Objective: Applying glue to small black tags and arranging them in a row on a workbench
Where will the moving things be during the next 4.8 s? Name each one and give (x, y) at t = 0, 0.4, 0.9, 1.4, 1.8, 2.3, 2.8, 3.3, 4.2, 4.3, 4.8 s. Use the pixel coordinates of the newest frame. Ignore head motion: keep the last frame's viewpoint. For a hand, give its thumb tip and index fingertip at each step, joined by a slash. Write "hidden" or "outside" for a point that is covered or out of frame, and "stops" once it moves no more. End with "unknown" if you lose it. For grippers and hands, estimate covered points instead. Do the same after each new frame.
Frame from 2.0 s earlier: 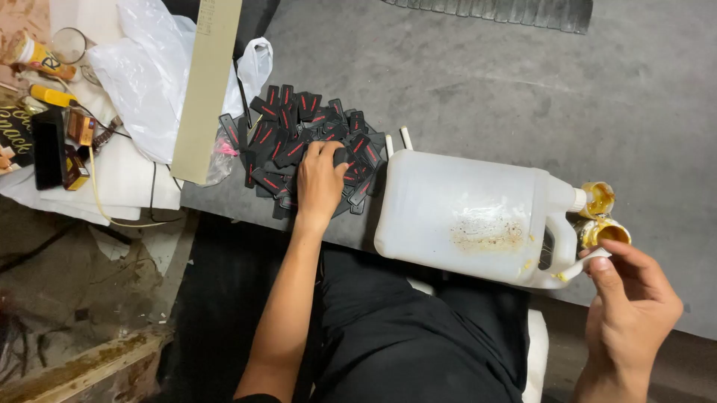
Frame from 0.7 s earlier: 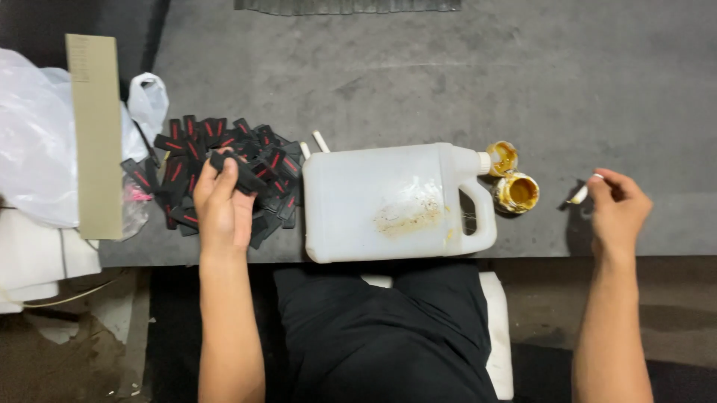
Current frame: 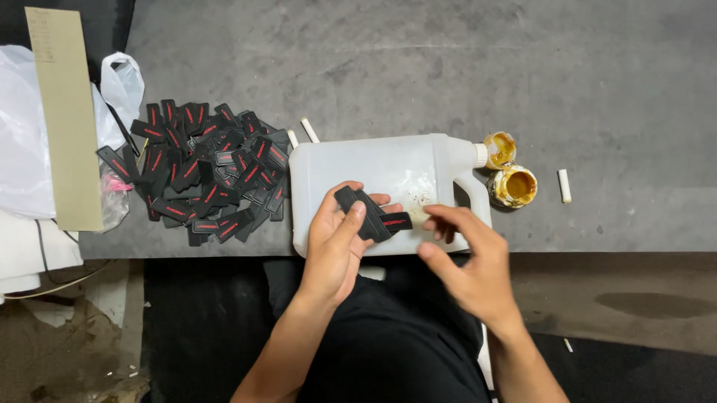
stack of black tags: (365, 215) (341, 229) (262, 256) (240, 265) (248, 254) (241, 247) (231, 242) (254, 229) (328, 210) (327, 208) (342, 198)
handful of black and red tags: hidden hidden hidden hidden (227, 143) (216, 124) (189, 112) (251, 191) (384, 175) (384, 176) (361, 180)
left hand: (361, 206)/(361, 188) (332, 219)/(344, 197) (257, 246)/(260, 220) (240, 255)/(235, 245) (248, 242)/(244, 233) (241, 235)/(237, 225) (229, 229)/(226, 218) (198, 199)/(251, 167) (303, 173)/(317, 168) (311, 166)/(315, 162) (326, 157)/(348, 150)
right hand: (418, 241)/(427, 211) (381, 239)/(381, 239) (273, 230)/(268, 225) (253, 170)/(209, 151) (250, 173)/(228, 153) (221, 130)/(216, 120) (184, 100)/(188, 97) (253, 201)/(250, 177) (389, 168)/(388, 156) (388, 168)/(387, 156) (355, 182)/(349, 162)

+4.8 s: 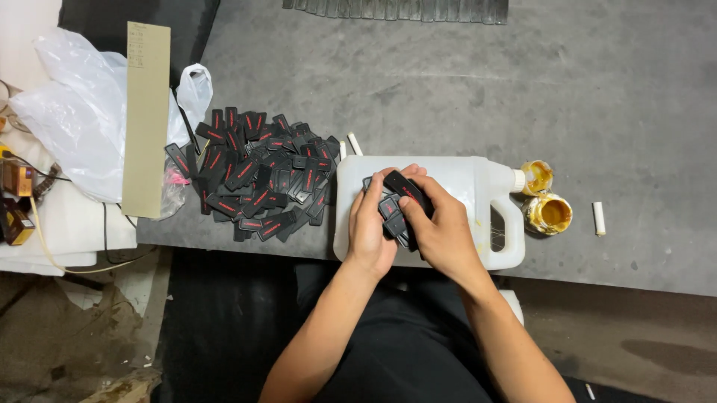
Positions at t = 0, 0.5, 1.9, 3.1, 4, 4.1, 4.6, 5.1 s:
stack of black tags: (389, 210) (383, 210) (358, 206) (317, 215) (341, 252) (344, 255) (393, 248) (426, 251)
handful of black and red tags: (409, 196) (423, 198) (420, 196) (396, 216) hidden hidden hidden hidden
left hand: (379, 172)/(398, 168) (349, 180)/(366, 179) (315, 177)/(338, 180) (276, 188)/(289, 178) (314, 206)/(353, 214) (336, 211)/(364, 225) (416, 235)/(409, 225) (448, 245)/(449, 239)
right hand: (403, 197)/(399, 179) (418, 197)/(417, 184) (419, 192)/(421, 183) (396, 196)/(388, 192) (328, 280)/(310, 201) (341, 303)/(326, 202) (377, 313)/(394, 203) (409, 279)/(431, 198)

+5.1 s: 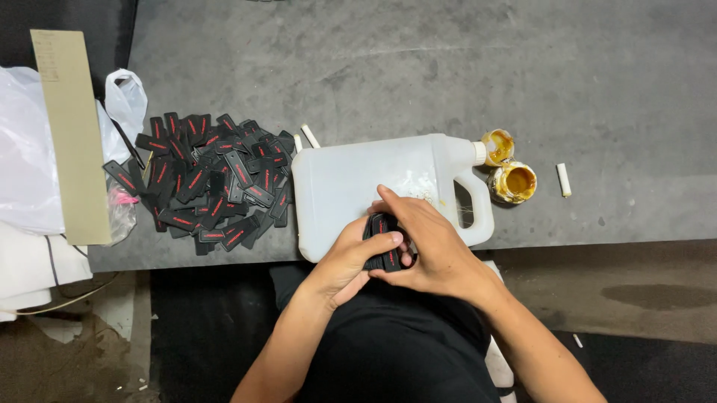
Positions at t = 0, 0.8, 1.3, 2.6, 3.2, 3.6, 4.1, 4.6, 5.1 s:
white glue applicator stick: (563, 179) (563, 179) (563, 179) (563, 179) (563, 179) (559, 175) (588, 179) (566, 196) (544, 187)
stack of black tags: (384, 241) (377, 182) (382, 178) (374, 174) stops
left hand: (405, 232)/(408, 225) (382, 196)/(384, 168) (368, 186)/(372, 162) (361, 188)/(368, 168) (367, 192)/(367, 157) (362, 179)/(360, 151) (368, 185)/(363, 156) (375, 190)/(371, 168) (406, 229)/(396, 202)
right hand: (372, 272)/(381, 186) (397, 183)/(382, 168) (401, 193)/(394, 149) (385, 192)/(380, 167) (401, 188)/(393, 146) (569, 175)/(576, 166) (602, 174)/(608, 160) (582, 200)/(579, 196) (553, 190)/(564, 185)

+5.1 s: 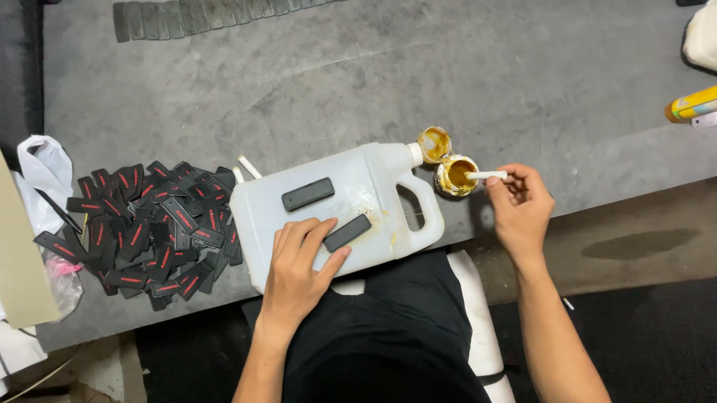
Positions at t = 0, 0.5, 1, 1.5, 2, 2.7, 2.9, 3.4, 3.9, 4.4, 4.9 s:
white glue applicator stick: (486, 175) (467, 170) (509, 166) (632, 171) (652, 120) (542, 183) (514, 198) (335, 229) (317, 242) (293, 256) (291, 252)
left hand: (348, 247)/(333, 222) (330, 241)/(329, 227) (328, 242)/(328, 229) (323, 245)/(323, 231) (321, 245)/(323, 232) (324, 253)/(317, 232) (326, 250)/(318, 237) (321, 250)/(314, 241) (274, 249)/(292, 227) (261, 250)/(280, 225) (259, 250)/(278, 224)
right hand: (493, 177)/(503, 170) (473, 168)/(479, 166) (524, 168)/(523, 164) (650, 191)/(658, 174) (697, 149)/(683, 125) unknown

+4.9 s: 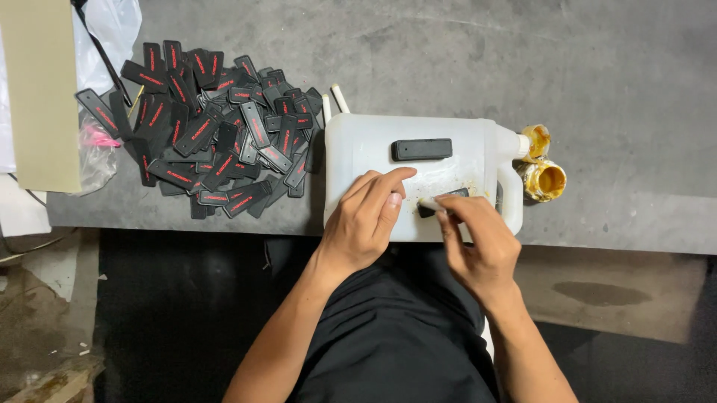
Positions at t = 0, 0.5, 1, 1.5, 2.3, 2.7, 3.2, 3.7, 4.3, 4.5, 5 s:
white glue applicator stick: (430, 205) (455, 207) (429, 223) (481, 201) (476, 210) (478, 203) (455, 216) (499, 205) (483, 193) stops
small black tag: (444, 200) (444, 200) (444, 200) (444, 200) (444, 200) (444, 200) (444, 200) (448, 205) (463, 214) (467, 214) (509, 203)
left hand: (391, 193)/(414, 172) (395, 195)/(415, 173) (400, 195)/(415, 171) (400, 195)/(414, 170) (409, 196)/(419, 175) (408, 196)/(418, 173) (414, 201)/(422, 180) (431, 217)/(428, 206) (441, 220)/(446, 213) (442, 226)/(442, 212) (486, 230)/(477, 209)
right hand: (443, 206)/(439, 203) (460, 214)/(456, 210) (442, 228)/(442, 224) (489, 201)/(487, 195) (483, 210)/(483, 208) (488, 206)/(485, 201) (467, 224)/(468, 222) (513, 219)/(523, 216) (497, 212)/(507, 205) (516, 227)/(527, 215) (510, 221)/(497, 232)

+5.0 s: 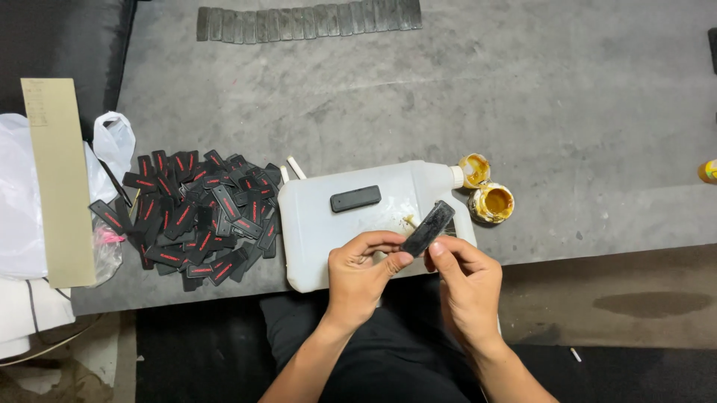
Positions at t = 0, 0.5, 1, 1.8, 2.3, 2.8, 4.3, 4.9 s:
white glue applicator stick: (412, 222) (412, 222) (412, 222) (412, 222) (412, 222) (412, 222) (501, 196) (513, 230)
small black tag: (427, 229) (473, 90) (429, 10) (423, 7) (423, 6) (423, 6) hidden hidden
left hand: (412, 257)/(403, 239) (337, 218)/(341, 206) (319, 227)/(320, 219) (315, 222)/(315, 210) (310, 227)/(314, 204) (322, 207)/(318, 193) (384, 242)/(383, 223) (373, 244)/(366, 230)
right hand: (434, 245)/(428, 257) (482, 102)/(478, 109) (442, 14)/(445, 22) (439, 10)/(434, 17) (441, 6)/(437, 16) (449, 146)/(446, 141) (505, 195)/(511, 194) (534, 223)/(531, 220)

